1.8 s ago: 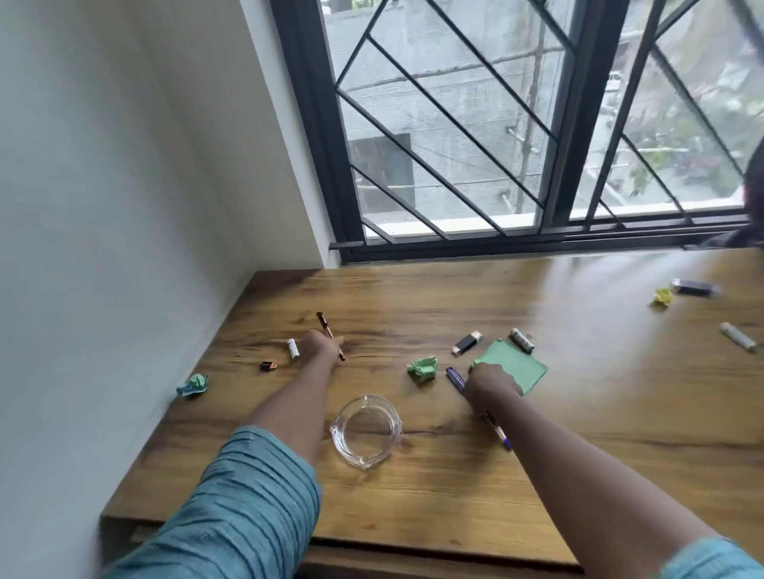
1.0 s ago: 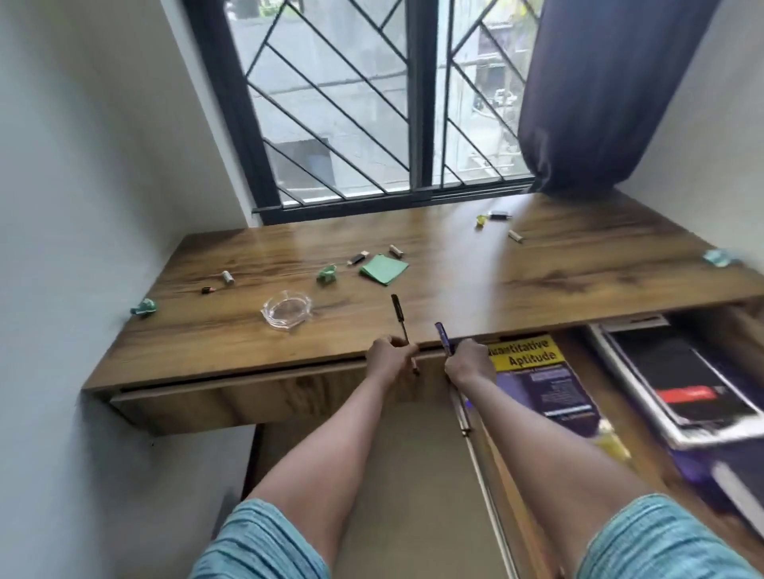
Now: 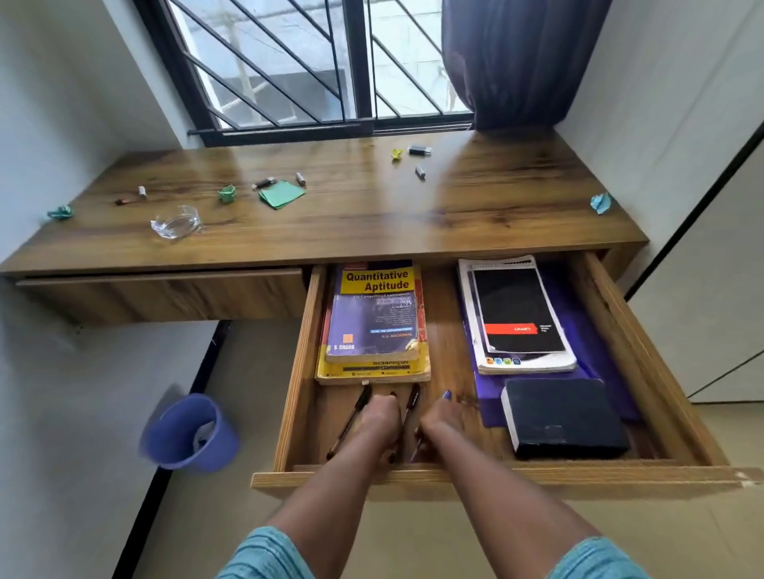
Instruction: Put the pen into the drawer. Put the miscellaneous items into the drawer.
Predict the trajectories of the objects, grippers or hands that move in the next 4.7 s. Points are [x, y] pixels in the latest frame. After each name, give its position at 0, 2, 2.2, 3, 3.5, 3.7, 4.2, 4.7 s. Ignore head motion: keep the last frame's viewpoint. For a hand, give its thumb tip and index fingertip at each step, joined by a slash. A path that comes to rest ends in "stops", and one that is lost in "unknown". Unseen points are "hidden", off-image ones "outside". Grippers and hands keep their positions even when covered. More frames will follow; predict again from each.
black pen: [403, 420] [415, 318] [415, 318] hidden hidden hidden hidden hidden
blue pen: [429, 429] [438, 320] [438, 320] hidden hidden hidden hidden hidden
wooden drawer with books: [477, 382] hidden [457, 319] [453, 300] [444, 304] stops
white battery: [300, 179] [300, 179] [300, 179] [300, 179] [300, 179] [300, 179] [300, 175] [284, 166]

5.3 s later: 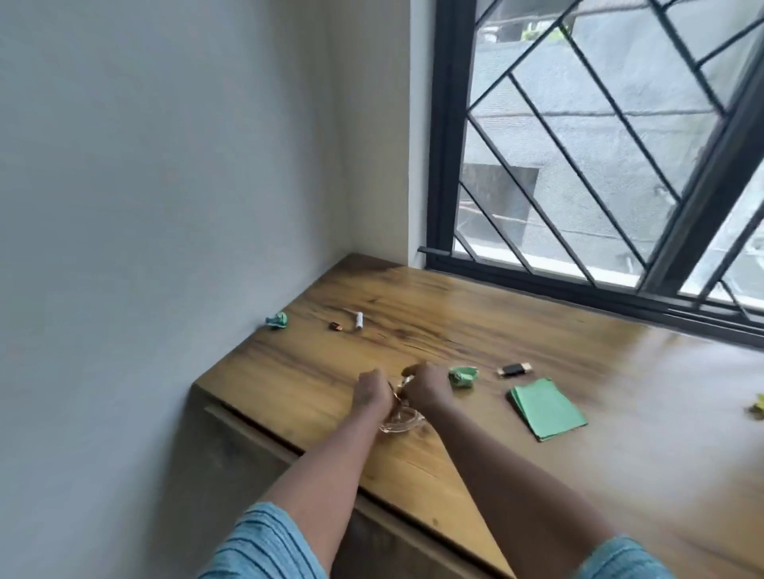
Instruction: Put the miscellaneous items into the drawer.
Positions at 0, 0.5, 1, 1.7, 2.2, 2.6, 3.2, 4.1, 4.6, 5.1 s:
wide wooden drawer: [382, 525] [382, 525] [382, 525] [382, 525] [382, 525] [382, 525] [372, 518] outside outside outside
white battery: [406, 382] [399, 394] [393, 406] stops
left hand: [384, 392]/[384, 390] [362, 382]/[367, 382] [344, 334]/[342, 337] [335, 332]/[338, 336] [334, 401]/[341, 401] [350, 443]/[348, 441] [345, 536]/[366, 502] outside outside outside
right hand: [411, 387]/[405, 374] [401, 397]/[403, 388] [380, 338]/[384, 337] [387, 331]/[387, 334] [405, 400]/[405, 391] [414, 414]/[413, 407] [376, 549]/[379, 518] outside outside outside

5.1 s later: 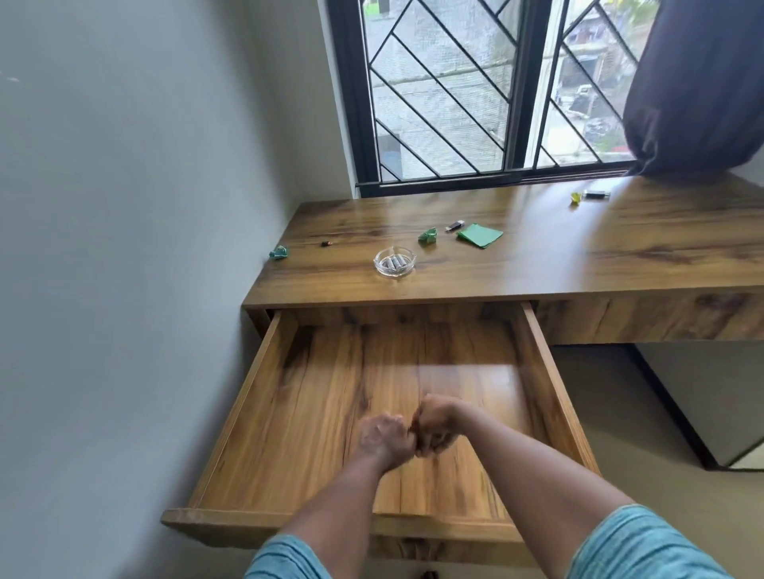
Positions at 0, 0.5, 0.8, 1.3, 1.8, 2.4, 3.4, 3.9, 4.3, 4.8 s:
white battery: [388, 264] [388, 264] [390, 264] [413, 280] [474, 383] [501, 472] hidden hidden hidden hidden
white battery: [395, 263] [395, 263] [396, 263] [420, 280] [482, 383] [510, 472] hidden hidden hidden hidden
white battery: [401, 261] [401, 261] [402, 261] [426, 278] [490, 382] [518, 471] hidden hidden hidden hidden
clear glass dish: [395, 261] [395, 261] [395, 262] [416, 279] [477, 381] [504, 470] hidden hidden hidden hidden
left hand: [416, 427]/[402, 436] [378, 265]/[374, 270] [380, 262]/[371, 260] [403, 273]/[395, 269] [452, 381]/[451, 369] [471, 456]/[473, 448] [577, 354]/[575, 368] [660, 305]/[641, 289] [629, 254]/[613, 241] [601, 200]/[590, 194]
right hand: [420, 446]/[415, 449] [407, 262]/[412, 272] [410, 258]/[415, 261] [437, 273]/[439, 277] [501, 379]/[499, 385] [540, 468]/[533, 470] [604, 381]/[595, 387] [678, 308]/[673, 317] [652, 260]/[642, 257] [625, 194]/[615, 197]

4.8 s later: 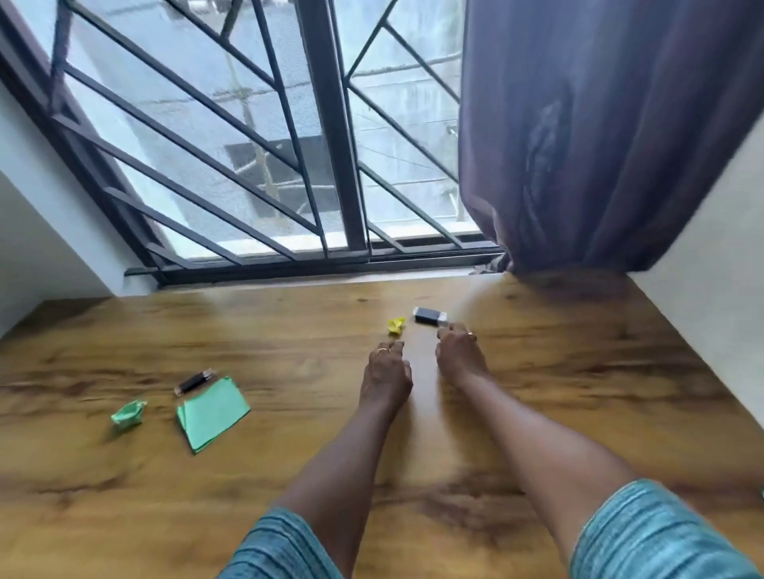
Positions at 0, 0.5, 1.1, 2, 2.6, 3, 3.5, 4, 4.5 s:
wide black USB adapter: [430, 316] [426, 303] [310, 334] [282, 523] outside outside outside outside outside
slim black USB drive: [193, 382] [193, 382] [198, 373] [166, 548] outside outside outside outside hidden
left hand: [401, 358]/[397, 336] [357, 338]/[356, 326] [190, 374]/[192, 376] [165, 564]/[165, 526] outside outside outside outside outside
right hand: [446, 339]/[441, 336] [430, 306]/[430, 301] [324, 350]/[314, 335] [296, 555]/[269, 497] outside outside outside outside outside

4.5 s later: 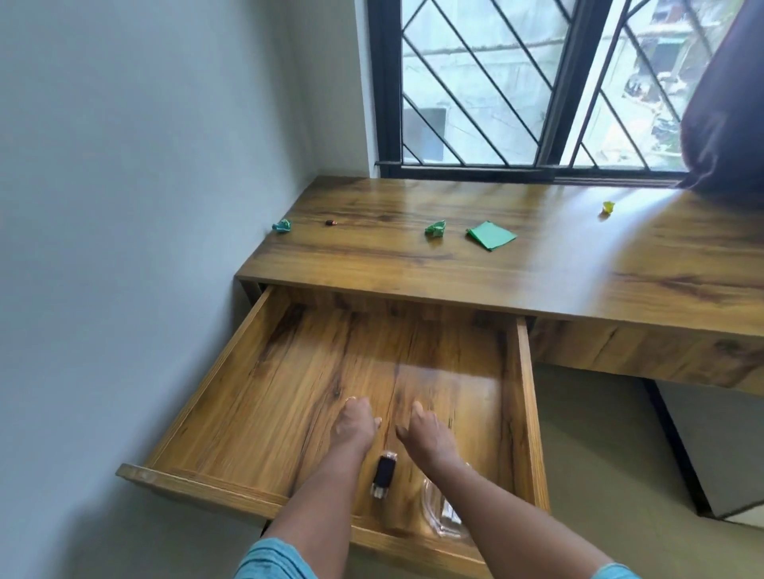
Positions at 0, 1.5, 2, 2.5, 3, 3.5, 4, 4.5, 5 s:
tiny black USB drive: [331, 222] [334, 239] [334, 379] hidden hidden hidden hidden hidden hidden
green sticky note pad: [491, 235] [491, 235] [491, 235] [491, 235] [491, 235] [491, 235] [490, 232] [487, 255] [450, 300]
left hand: [379, 414]/[369, 406] [335, 238]/[334, 233] [336, 374]/[332, 380] [322, 447]/[318, 443] [362, 352]/[361, 356] [448, 256]/[449, 248] [484, 239]/[466, 221] [471, 253]/[465, 245] [429, 297]/[432, 289]
right hand: [400, 420]/[405, 418] [374, 258]/[376, 255] [390, 356]/[387, 351] [401, 407]/[397, 398] [426, 347]/[426, 341] [494, 257]/[500, 252] [486, 239]/[510, 231] [503, 254]/[510, 251] [470, 306]/[469, 305]

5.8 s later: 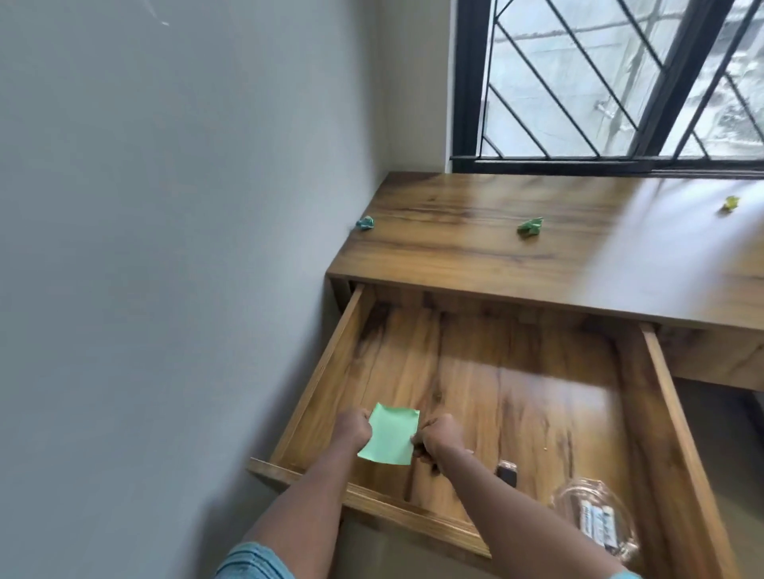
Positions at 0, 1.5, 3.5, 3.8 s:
wide wooden drawer: [489, 430] [485, 414] hidden [483, 325]
green sticky note pad: [389, 435] [389, 417] hidden hidden
left hand: [361, 429]/[373, 425] [415, 495]/[428, 479] unknown
right hand: [417, 443]/[417, 444] [442, 504]/[436, 486] unknown

